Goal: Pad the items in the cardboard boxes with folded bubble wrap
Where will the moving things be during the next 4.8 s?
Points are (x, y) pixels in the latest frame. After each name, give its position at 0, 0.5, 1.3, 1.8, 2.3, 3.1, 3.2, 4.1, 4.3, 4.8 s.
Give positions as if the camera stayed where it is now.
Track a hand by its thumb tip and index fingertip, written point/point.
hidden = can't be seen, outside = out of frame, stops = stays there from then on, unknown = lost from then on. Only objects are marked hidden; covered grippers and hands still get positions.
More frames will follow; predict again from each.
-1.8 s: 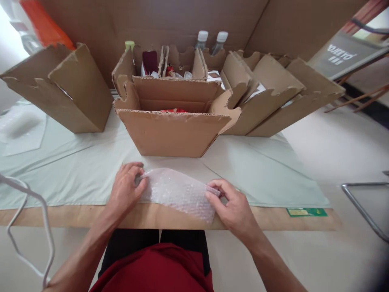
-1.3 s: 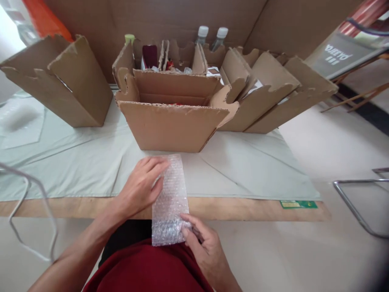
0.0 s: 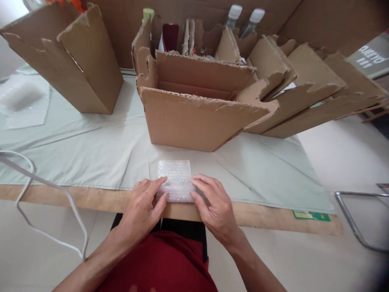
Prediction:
bubble wrap sheet: (175, 182) (175, 185) (200, 188) (276, 69) (225, 104) (225, 126) (250, 59) (128, 105) (112, 96) (108, 87)
cardboard box with red snack bags: (194, 105) (194, 105) (194, 105) (204, 110) (205, 89) (173, 123) (191, 69) (89, 129) (71, 122) (71, 109)
left hand: (164, 191)/(167, 180) (157, 196)/(155, 181) (182, 176)/(174, 151) (169, 130)/(178, 125) (160, 126)/(133, 78) (109, 141)/(112, 116) (105, 101)/(102, 61) (82, 172)/(43, 151) (96, 173)/(33, 147) (109, 169)/(55, 144)
right hand: (196, 191)/(189, 183) (187, 192)/(182, 185) (214, 194)/(208, 191) (281, 70)/(284, 74) (271, 87)/(268, 79) (237, 159)/(232, 166) (302, 128)/(270, 136) (144, 116)/(143, 101) (127, 102)/(136, 80) (125, 93)/(132, 72)

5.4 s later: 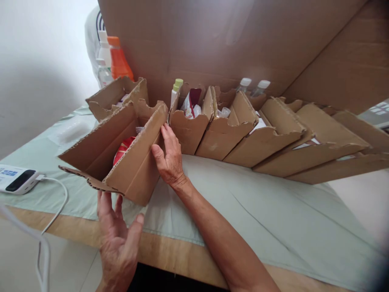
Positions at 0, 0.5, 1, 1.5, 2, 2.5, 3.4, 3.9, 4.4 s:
bubble wrap sheet: (140, 130) (138, 129) (157, 108) (159, 101) stops
cardboard box with red snack bags: (125, 152) (126, 149) (152, 125) (151, 113) stops
cardboard box with tissue packs: (117, 97) (117, 97) (117, 97) (117, 97) (105, 110) (97, 183) (214, 156) (210, 159) (205, 164)
bubble wrap sheet: (70, 131) (70, 131) (70, 131) (70, 131) (70, 131) (70, 131) (70, 131) (75, 129) (157, 193)
left hand: (144, 209)/(107, 182) (142, 210)/(115, 185) (165, 157)/(147, 135) (159, 206)/(161, 190) (128, 215)/(129, 201) (84, 202)/(59, 184) (138, 162)/(135, 148) (77, 124)/(69, 120) (115, 205)/(122, 208)
right hand: (152, 145)/(158, 124) (148, 145)/(153, 126) (171, 148)/(165, 150) (164, 154)/(158, 154) (114, 115)/(112, 116) (176, 177)/(168, 182) (222, 192)/(225, 185) unknown

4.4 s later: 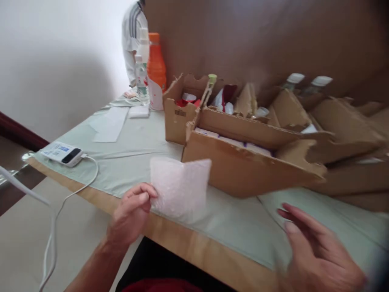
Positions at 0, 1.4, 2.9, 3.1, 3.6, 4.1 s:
bubble wrap sheet: (180, 187) (205, 221) (234, 229) (239, 226) (243, 230) (245, 231)
left hand: (149, 190)/(153, 194) (188, 225)/(169, 189) (206, 211)/(208, 200) (207, 212)/(212, 204) (198, 210)/(205, 201) (198, 212)/(205, 201)
right hand: (275, 225)/(272, 209) (262, 223)/(264, 210) (290, 248)/(281, 228) (225, 223)/(218, 211) (310, 261)/(299, 239) (315, 251)/(305, 236)

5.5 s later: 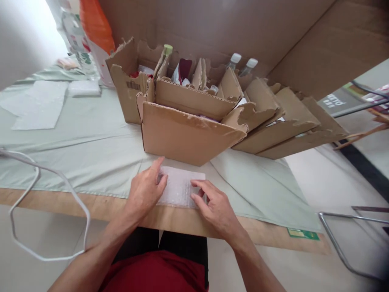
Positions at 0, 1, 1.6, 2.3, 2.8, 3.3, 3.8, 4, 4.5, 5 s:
bubble wrap sheet: (180, 187) (188, 192) (205, 219) (198, 209) (199, 193) (196, 187) (253, 71) (217, 100) (195, 114) (197, 116)
left hand: (162, 174)/(162, 159) (178, 185)/(181, 164) (187, 208)/(180, 212) (179, 196)/(172, 195) (168, 176)/(162, 163) (169, 170)/(158, 155) (183, 73)/(189, 71) (178, 91)/(183, 96) (170, 109)/(172, 118) unknown
right hand: (196, 193)/(190, 184) (209, 198)/(212, 201) (227, 218)/(223, 220) (240, 206)/(231, 200) (256, 209)/(249, 175) (236, 205)/(230, 194) (299, 117)/(300, 96) (258, 112)/(244, 108) (223, 127)/(218, 134) (221, 117)/(207, 120)

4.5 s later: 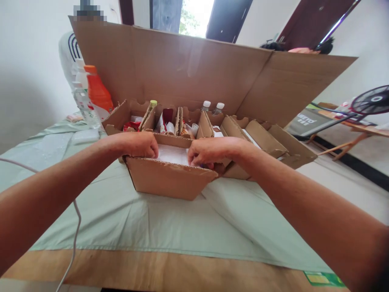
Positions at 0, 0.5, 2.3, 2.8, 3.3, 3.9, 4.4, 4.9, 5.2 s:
cardboard box with tissue packs: (170, 170) (170, 170) (255, 246) (80, 183) (81, 168) (91, 132) (93, 130) (91, 135) (91, 135)
bubble wrap sheet: (173, 155) (174, 157) (240, 264) (37, 197) (55, 164) (81, 120) (89, 119) (98, 128) (98, 128)
right hand: (198, 165)/(194, 171) (194, 157)/(184, 159) unknown

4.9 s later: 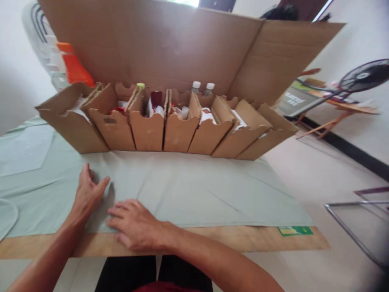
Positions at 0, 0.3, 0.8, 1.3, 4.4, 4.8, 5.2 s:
right hand: (115, 234)/(107, 225) (201, 197)/(194, 190) (235, 220)/(226, 210) (289, 147)/(294, 132) unknown

